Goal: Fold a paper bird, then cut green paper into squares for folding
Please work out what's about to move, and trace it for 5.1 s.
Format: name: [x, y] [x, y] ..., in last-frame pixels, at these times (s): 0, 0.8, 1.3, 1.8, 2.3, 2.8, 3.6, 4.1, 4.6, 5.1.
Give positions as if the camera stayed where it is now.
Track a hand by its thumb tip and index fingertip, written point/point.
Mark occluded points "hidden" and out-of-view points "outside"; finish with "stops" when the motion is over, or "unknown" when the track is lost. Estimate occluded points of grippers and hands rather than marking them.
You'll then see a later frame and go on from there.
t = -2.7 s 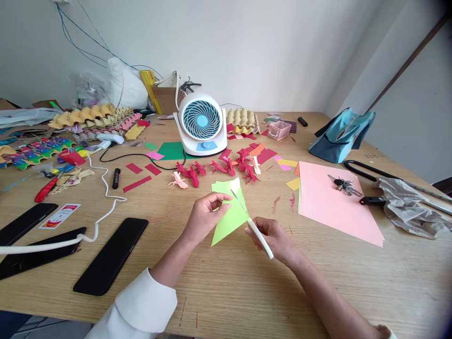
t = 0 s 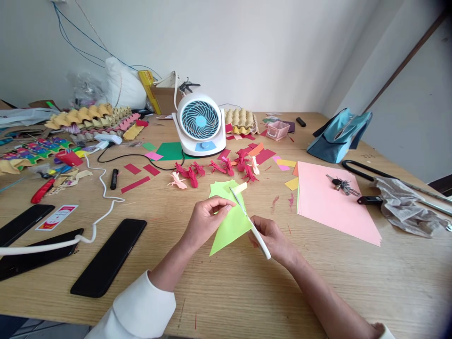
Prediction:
white-handled scissors: [251, 225] [252, 226] [252, 224] [252, 224] [255, 217] [263, 210] [266, 207] [273, 201] [279, 204] [278, 206]
folded green paper triangle: [230, 227] [229, 227] [230, 227] [230, 227] [231, 224] [237, 229] [239, 218] [208, 210] [190, 210] [172, 217]
small green paper strip: [239, 190] [239, 190] [240, 190] [239, 190] [180, 201] stops
left hand: [232, 206]/[236, 208] [232, 206]/[236, 207] [231, 207]/[236, 209] [232, 206]/[235, 208] [230, 206]/[234, 205] [239, 215]/[236, 209] [237, 210]/[232, 217] [209, 202]/[209, 198] [182, 218]/[185, 211] [196, 227]/[187, 218]
right hand: [247, 232]/[253, 238] [242, 229]/[251, 237] [246, 230]/[253, 237] [245, 230]/[253, 237] [247, 222]/[256, 231] [249, 220]/[255, 214] [253, 215]/[259, 210] [275, 208]/[277, 210] [282, 209]/[285, 209] [282, 209]/[284, 209]

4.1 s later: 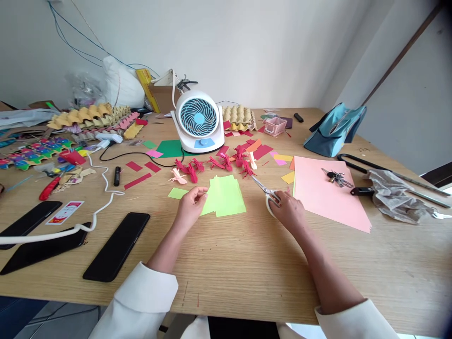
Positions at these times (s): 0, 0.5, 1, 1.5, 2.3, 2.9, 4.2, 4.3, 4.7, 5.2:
white-handled scissors: [268, 193] [274, 196] [274, 198] [273, 197] [273, 196] [275, 197] stops
folded green paper triangle: [208, 202] [190, 204] [173, 210] [153, 218] stops
small green paper strip: [177, 193] [177, 193] [177, 193] [177, 193] [183, 193] [199, 187] [262, 182] [273, 174] [279, 153] [253, 149]
left hand: [208, 195]/[208, 192] [183, 211]/[186, 205] [197, 219]/[188, 211] [191, 219]/[177, 218] [198, 198]/[188, 194] [201, 190]/[202, 188] [235, 208]/[241, 194] [233, 207]/[240, 195] [228, 205]/[235, 199] [222, 204]/[221, 193]
right hand: [271, 200]/[273, 202] [278, 201]/[281, 201] [277, 201]/[280, 201] [276, 201]/[279, 201] [279, 201]/[280, 200] [275, 198]/[276, 197] [268, 188]/[263, 187] [277, 180]/[272, 178] [287, 167]/[284, 165] [238, 212]/[234, 199]

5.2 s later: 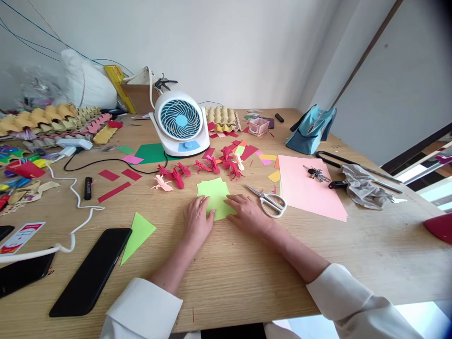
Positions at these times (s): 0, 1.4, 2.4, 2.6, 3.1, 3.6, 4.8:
light green paper sheet: [218, 202] [218, 200] [222, 205] [225, 201] [221, 200] [225, 196] [213, 219]
left hand: [212, 208]/[210, 197] [206, 200]/[210, 202] [221, 214]/[219, 203] [219, 209]/[219, 205] [210, 208]/[214, 196] [210, 209]/[213, 189] [210, 208]/[212, 208]
right hand: [228, 216]/[224, 203] [228, 199]/[228, 192] [237, 212]/[237, 212] [236, 210]/[235, 208] [241, 206]/[238, 199] [242, 208]/[236, 202] [232, 223]/[233, 219]

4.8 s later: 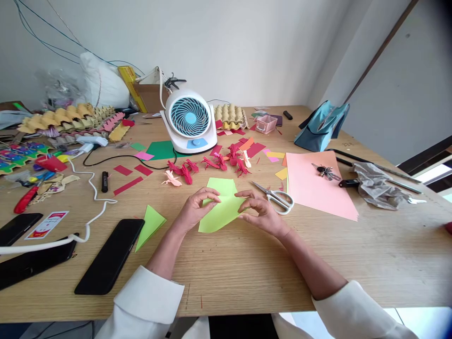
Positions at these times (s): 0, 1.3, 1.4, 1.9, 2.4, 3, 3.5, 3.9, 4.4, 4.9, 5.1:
light green paper sheet: [221, 213] [231, 214] [230, 214] [229, 215] [232, 209] [235, 208] [235, 210] [232, 210] [227, 209] stops
thin stack of light green paper sheets: [221, 187] [221, 187] [221, 187] [221, 187] [221, 187] [221, 187] [221, 187] [221, 187] [140, 199] [148, 195] [153, 197]
left hand: [218, 202]/[220, 203] [230, 213]/[230, 217] [229, 213]/[226, 219] [226, 212]/[225, 214] [228, 206]/[227, 209] [229, 207]/[226, 211] [229, 208]/[226, 211] [228, 206]/[225, 206] [169, 191]/[156, 188] [168, 185]/[158, 186] [175, 192]/[166, 190]
right hand: [239, 217]/[240, 214] [235, 222]/[241, 219] [236, 221]/[242, 220] [239, 215]/[241, 213] [244, 201]/[244, 195] [249, 197]/[248, 195] [250, 196]/[249, 196] [251, 195]/[250, 196] [253, 193]/[252, 195] stops

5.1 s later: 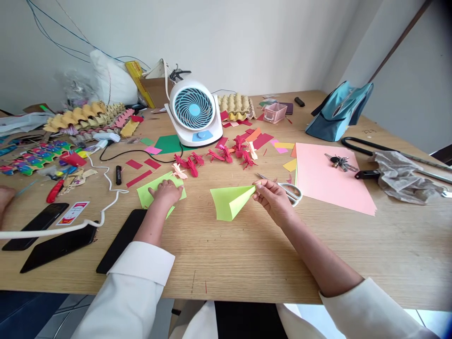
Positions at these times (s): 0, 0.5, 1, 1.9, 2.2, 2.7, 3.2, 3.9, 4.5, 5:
folded green paper triangle: [169, 211] [159, 215] [178, 210] [170, 214] [178, 210] [198, 207] [225, 198] hidden hidden hidden
light green paper sheet: [231, 202] [232, 200] [235, 197] [245, 186] [259, 174] [270, 166] [279, 161] [274, 163] [270, 166] [263, 171]
thin stack of light green paper sheets: [161, 190] [174, 194] [202, 192] [209, 199] [215, 198] [227, 198] [251, 193] [261, 194] [262, 196] [264, 197]
pale pink paper bird: [179, 172] [190, 176] [202, 175] [202, 176] [203, 176] [205, 174] [228, 168] [241, 166] stops
left hand: [181, 185]/[172, 183] [200, 193]/[191, 188] [215, 196]/[218, 192] [209, 210]/[202, 197] [219, 209]/[209, 193] [237, 207]/[221, 190] [259, 204]/[246, 185] [246, 202]/[243, 189] [257, 196]/[256, 184] [248, 191]/[249, 189]
right hand: [257, 186]/[256, 187] [259, 185]/[258, 186] [262, 182]/[260, 184] [275, 174]/[274, 174] [293, 166]/[291, 166] [306, 162]/[305, 162] [314, 160]/[314, 161] [311, 160]/[310, 163] [307, 161]/[306, 162] [298, 164]/[298, 166]

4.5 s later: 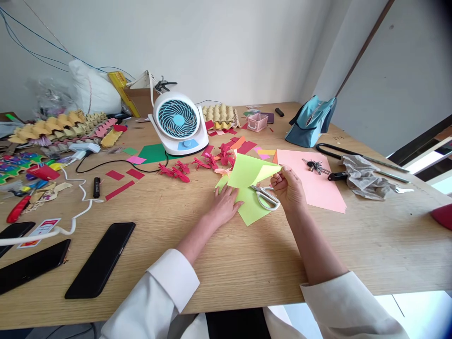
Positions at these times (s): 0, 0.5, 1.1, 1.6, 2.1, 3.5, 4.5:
light green paper sheet: [251, 171] [245, 177] [223, 201] [220, 205] stops
thin stack of light green paper sheets: [246, 201] [247, 202] [231, 190] stops
left hand: [242, 201]/[241, 190] [232, 197]/[235, 195] [225, 201]/[224, 198] [220, 202]/[219, 206] [219, 202]/[219, 206] [216, 200]/[216, 204] [213, 199]/[211, 195]
right hand: [283, 166]/[283, 167] [275, 169]/[276, 171] [238, 191]/[237, 192] [233, 195]/[233, 195] [234, 194]/[235, 196] stops

